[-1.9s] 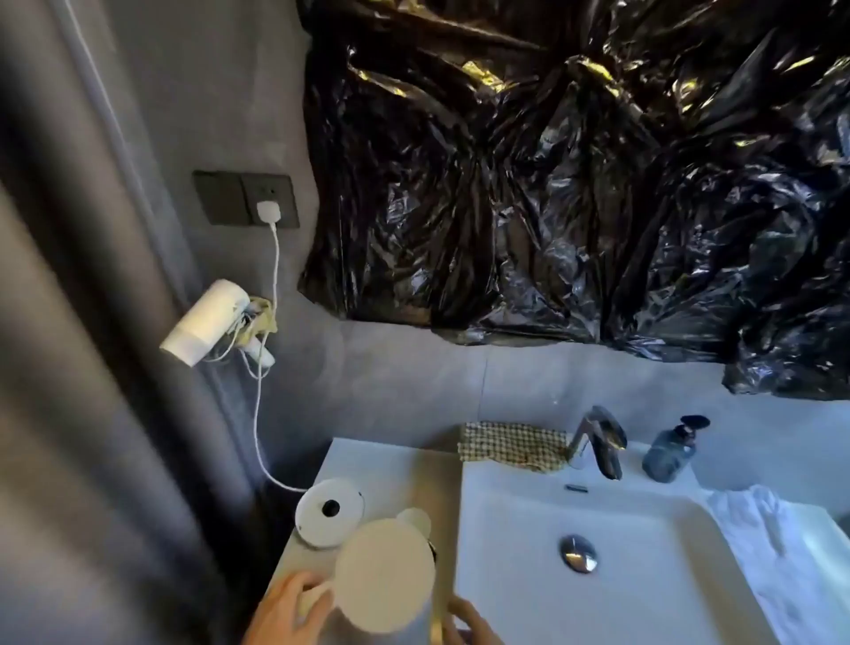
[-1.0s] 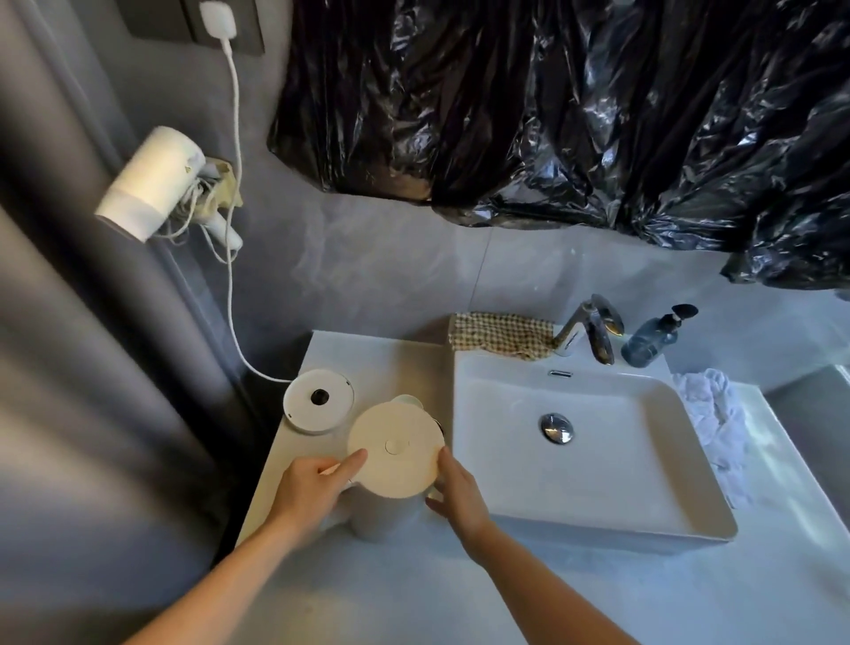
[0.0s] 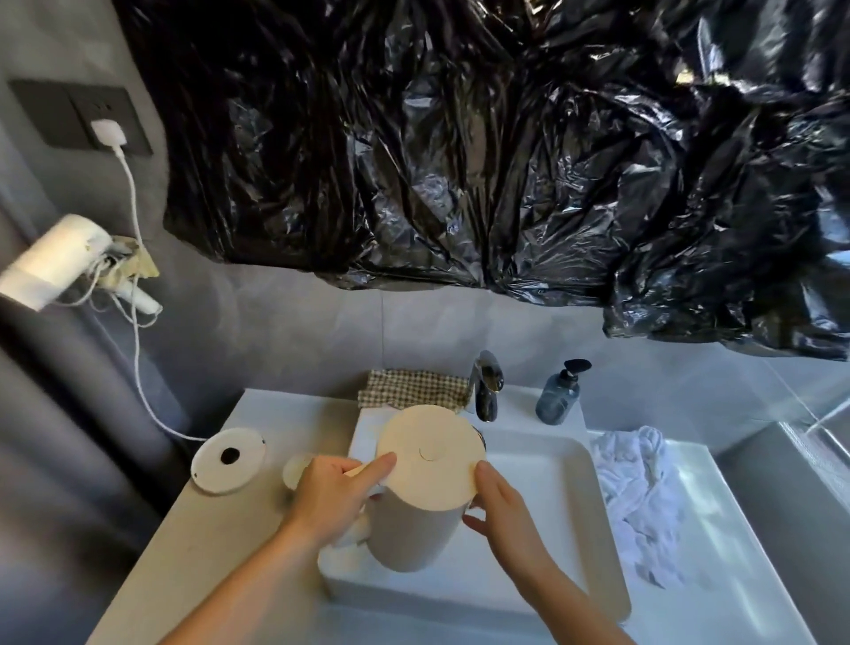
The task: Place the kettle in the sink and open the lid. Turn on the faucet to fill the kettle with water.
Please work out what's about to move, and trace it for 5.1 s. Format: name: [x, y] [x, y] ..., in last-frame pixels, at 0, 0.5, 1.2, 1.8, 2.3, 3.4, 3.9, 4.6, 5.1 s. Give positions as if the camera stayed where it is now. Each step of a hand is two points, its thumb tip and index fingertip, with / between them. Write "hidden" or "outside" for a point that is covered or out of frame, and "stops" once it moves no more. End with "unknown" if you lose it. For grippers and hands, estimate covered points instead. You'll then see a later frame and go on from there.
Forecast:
white electric kettle with hinged lid: [421, 487] [464, 490] [446, 487] [450, 499] [453, 490] [439, 502] [451, 487] [475, 479] [484, 473]
left hand: [391, 457]/[363, 502] [435, 458]/[407, 489] [452, 452]/[415, 449] [442, 415]/[434, 423] [471, 484]/[418, 393] [396, 425]/[391, 448] [417, 402]/[420, 426] [430, 395]/[422, 417] [422, 405]/[425, 428]
right hand: [482, 458]/[458, 451] [506, 478]/[498, 465] [492, 469]/[482, 459] [494, 475]/[484, 464] [487, 480]/[486, 470] [494, 474]/[488, 485] [509, 446]/[504, 466] [523, 432]/[527, 430] [529, 396]/[530, 395]

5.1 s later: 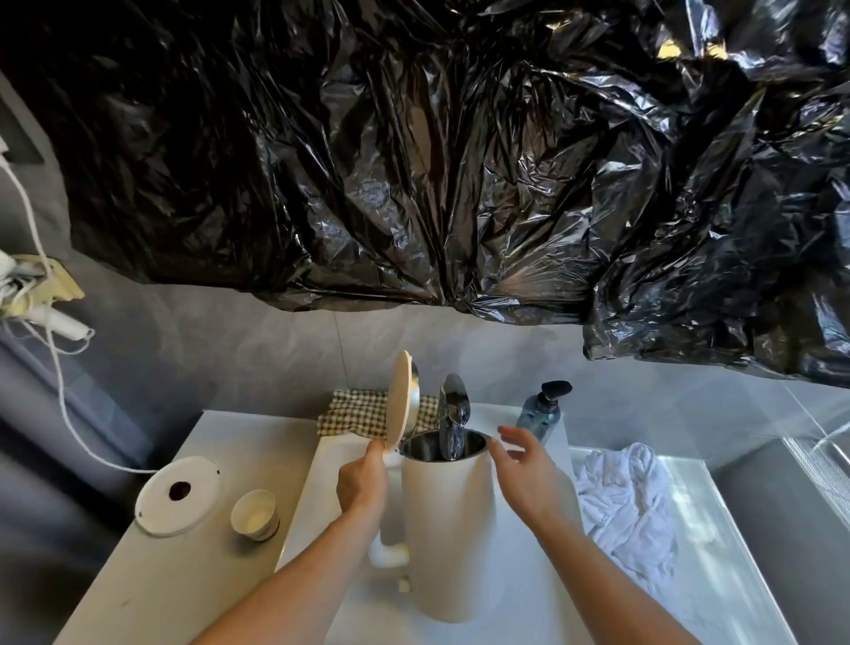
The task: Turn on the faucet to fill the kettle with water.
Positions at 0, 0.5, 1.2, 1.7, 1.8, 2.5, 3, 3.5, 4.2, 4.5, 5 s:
white electric kettle with hinged lid: [448, 519] [448, 520] [448, 522] [448, 526] [447, 526] [450, 537] [446, 533] [446, 529] [445, 519] [446, 530] [444, 539]
left hand: [378, 441]/[382, 467] [379, 440]/[388, 464] [378, 439]/[384, 460] [380, 441]/[387, 463] [378, 442]/[385, 465] [381, 452]/[391, 472] [377, 456]/[391, 478] [377, 451]/[393, 483] [381, 439]/[395, 470] [380, 451]/[396, 481] [372, 463]/[391, 490]
right hand: [495, 434]/[498, 430] [467, 409]/[463, 407] [468, 397]/[465, 393] [466, 398]/[465, 393] [466, 399]/[465, 394] [506, 485]/[483, 479] [505, 502]/[495, 497] [504, 499]/[495, 495] [506, 489]/[486, 488] [507, 503]/[485, 495] [503, 512]/[488, 505]

